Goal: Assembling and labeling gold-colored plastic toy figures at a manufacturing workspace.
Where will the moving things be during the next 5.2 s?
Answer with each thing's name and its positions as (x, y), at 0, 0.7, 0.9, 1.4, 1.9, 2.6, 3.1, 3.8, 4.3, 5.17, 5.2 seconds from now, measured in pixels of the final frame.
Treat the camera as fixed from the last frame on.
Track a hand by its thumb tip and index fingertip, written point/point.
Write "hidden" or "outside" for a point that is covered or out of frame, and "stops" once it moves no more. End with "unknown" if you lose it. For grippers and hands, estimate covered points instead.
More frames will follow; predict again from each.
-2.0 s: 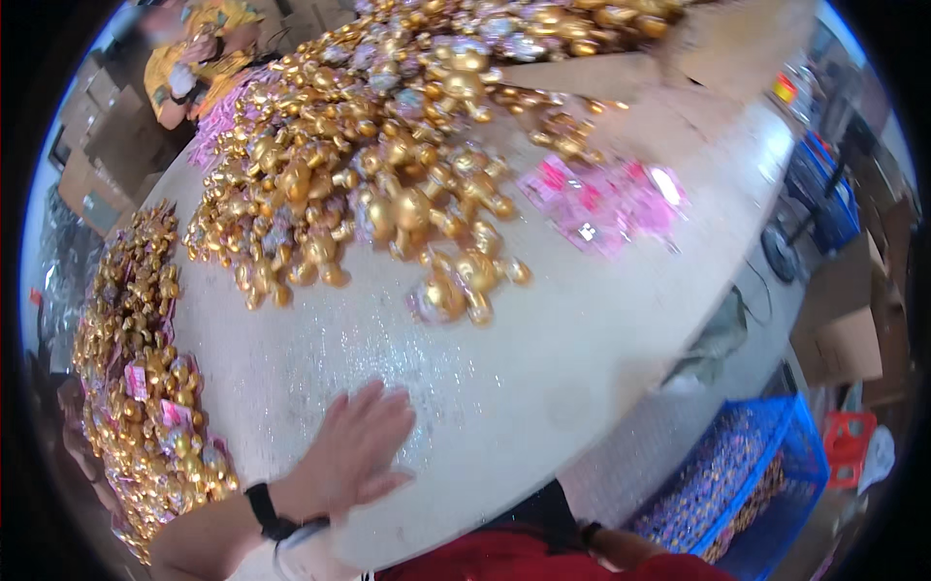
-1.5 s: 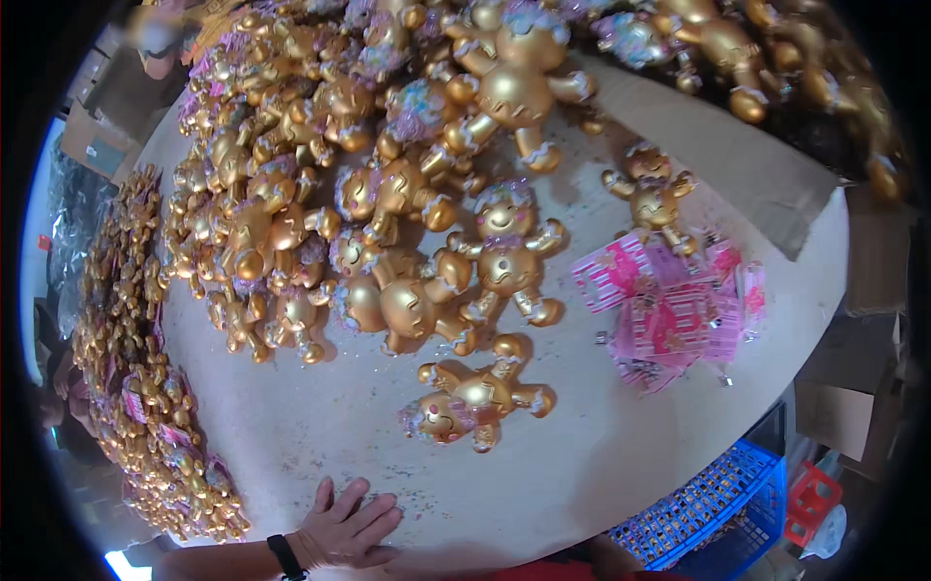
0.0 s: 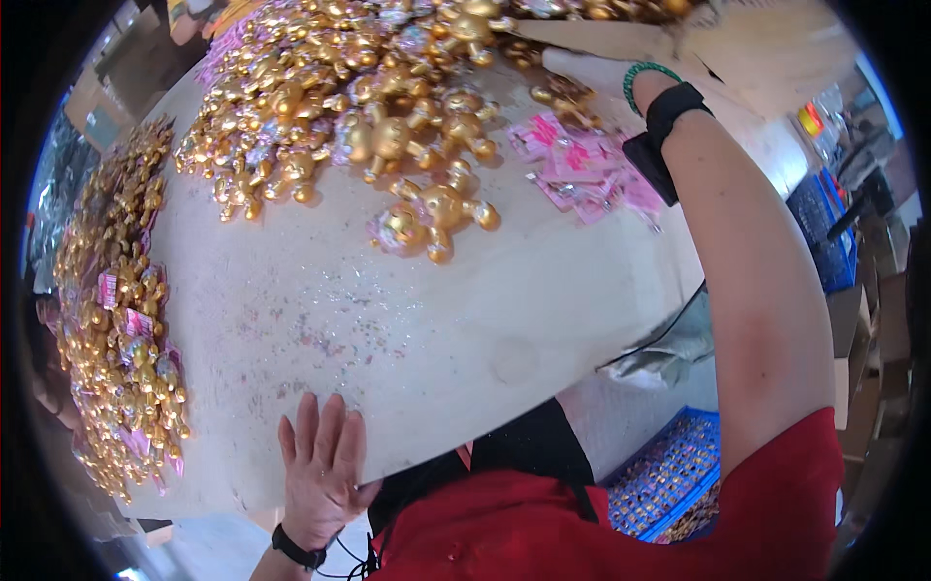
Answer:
left hand: (374, 476)/(351, 413) (387, 481)/(370, 420) (387, 481)/(372, 417) (392, 474)/(380, 414) (386, 474)/(387, 430) (380, 471)/(391, 427) (385, 484)/(393, 446) (387, 480)/(394, 446) (385, 494)/(400, 461) (394, 499)/(393, 458) (395, 498)/(393, 457)
right hand: (541, 67)/(564, 63) (482, 74)/(521, 73) (445, 91)/(468, 82) (513, 53)/(514, 46) (533, 18)/(548, 23) (474, 27)/(491, 34) (551, 20)/(572, 19) (554, 29)/(569, 25) (552, 17)/(568, 14) (533, 12)/(546, 13) (530, 13)/(543, 14)

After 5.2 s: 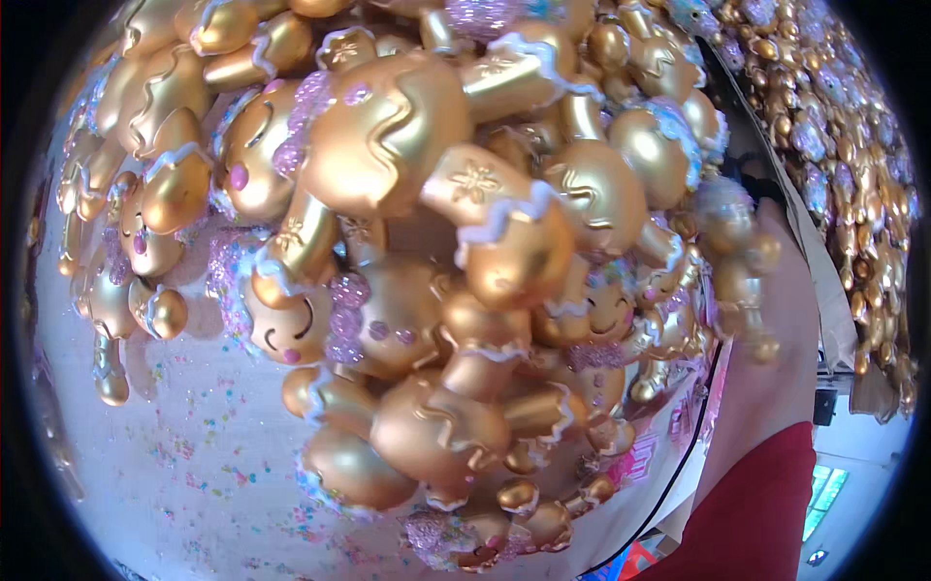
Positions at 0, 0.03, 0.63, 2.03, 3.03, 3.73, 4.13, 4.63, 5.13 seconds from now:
left hand: outside outside outside outside outside outside/(374, 575) outside/(381, 575) outside outside
right hand: (718, 102)/(718, 107) (715, 101)/(715, 105) (699, 81)/(698, 88) (705, 96)/(695, 100) (659, 53)/(659, 52) (632, 43)/(646, 49) (711, 92)/(704, 78) (780, 101)/(748, 87) (728, 168)/(733, 124)

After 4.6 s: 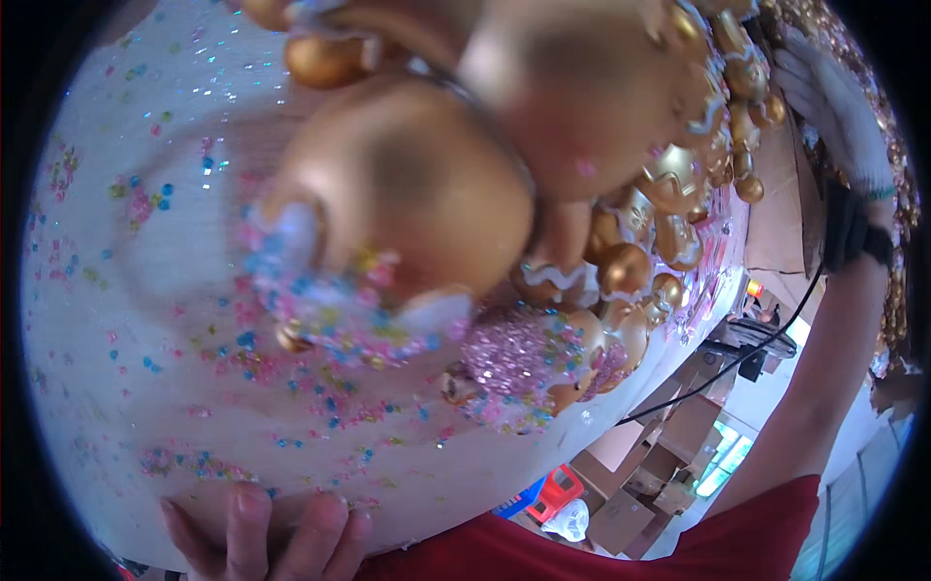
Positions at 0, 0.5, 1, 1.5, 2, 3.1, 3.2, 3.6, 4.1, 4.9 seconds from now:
left hand: (314, 537)/(354, 506) (310, 540)/(343, 505) (296, 531)/(320, 489) (317, 521)/(317, 478) (386, 540)/(439, 509) (738, 320)/(762, 293) (727, 280)/(759, 278) (749, 318)/(780, 273) (757, 293)/(800, 236) (751, 269)/(788, 224)
right hand: (818, 62)/(790, 41) (758, 85)/(765, 60) (729, 81)/(733, 68) (782, 106)/(757, 77) (872, 164)/(825, 93) unknown

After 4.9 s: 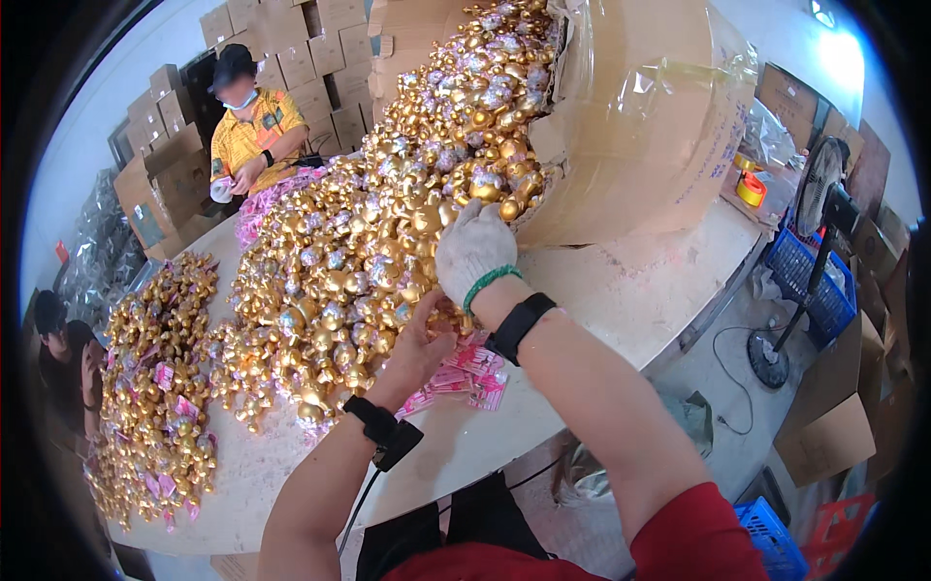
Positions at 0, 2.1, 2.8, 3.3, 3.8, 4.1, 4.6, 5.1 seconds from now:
pile of pink hang tags: (463, 378) (514, 354) (538, 337) stops
left hand: (454, 334)/(449, 293) (414, 427)/(421, 383) (400, 422)/(395, 363) (374, 482)/(357, 428) (366, 506)/(339, 463) (364, 508)/(335, 467) (375, 508)/(346, 473) (377, 511)/(353, 474)
right hand: (454, 247)/(463, 221) (487, 399)/(480, 362) (431, 434)/(425, 400) (413, 421)/(418, 383) (471, 412)/(462, 387) (487, 449)/(482, 422) (505, 426)/(495, 407) (511, 417)/(504, 398)

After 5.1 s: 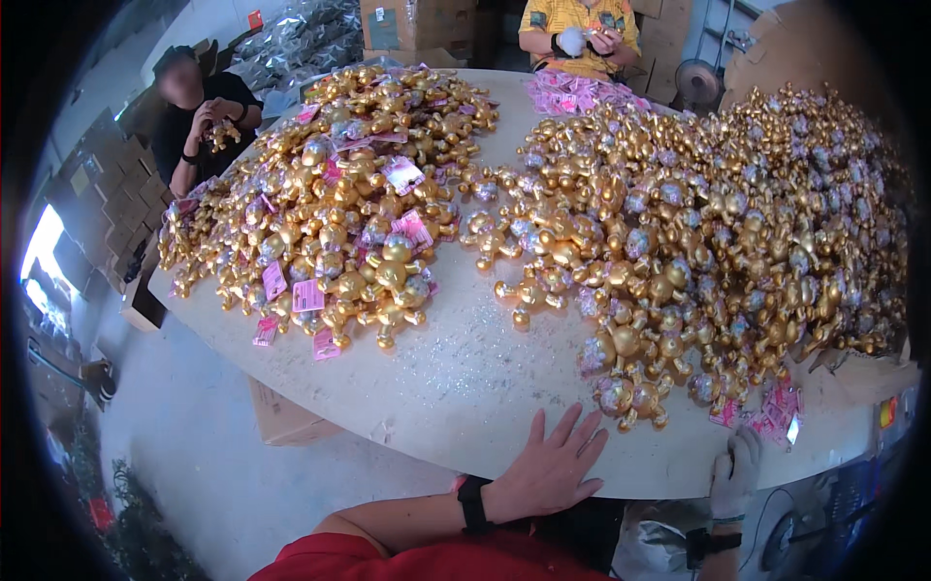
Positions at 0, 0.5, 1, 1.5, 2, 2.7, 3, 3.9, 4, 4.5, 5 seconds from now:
pink hang tag: hidden hidden hidden hidden (754, 444) (686, 490) (641, 519) hidden hidden hidden hidden
left hand: (597, 481)/(600, 431) (584, 474)/(587, 427) (577, 469)/(584, 425) unknown
right hand: (730, 458)/(737, 441) (743, 455)/(752, 439) (747, 446)/(763, 428) (774, 440)/(790, 419) (777, 432)/(784, 423) (696, 512)/(712, 485) (651, 548)/(666, 518) (592, 538)/(590, 505) (594, 538)/(589, 513) (565, 565)/(576, 551) (606, 553)/(607, 544)

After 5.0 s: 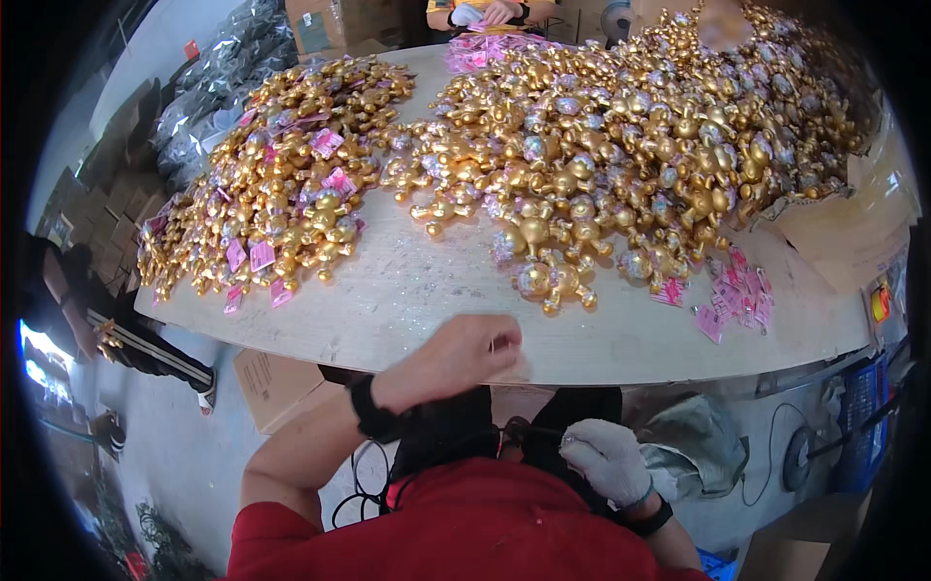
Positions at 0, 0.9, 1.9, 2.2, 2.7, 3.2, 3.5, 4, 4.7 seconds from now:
gold gingerbread figure: (557, 280) (556, 269) (462, 319) (464, 323) (471, 337) (477, 338) (515, 336) (481, 324) (336, 292)
pink hang tag: hidden hidden hidden hidden hidden hidden (553, 439) (540, 434) (382, 350)
left hand: (517, 359)/(515, 344) (542, 295)/(544, 256) (438, 299)/(473, 296) (457, 306)/(477, 308) (484, 335)/(480, 314) (505, 346)/(491, 317) (540, 350)/(517, 309) (500, 326)/(497, 304) (319, 275)/(333, 274)
right hand: (564, 453)/(564, 443) (581, 446)/(579, 446) (523, 387)/(528, 378) (525, 390)/(532, 376) (523, 400)/(528, 386) (540, 385)/(531, 388) (553, 376)/(542, 381) (521, 371)/(513, 377) (533, 376)/(533, 373)

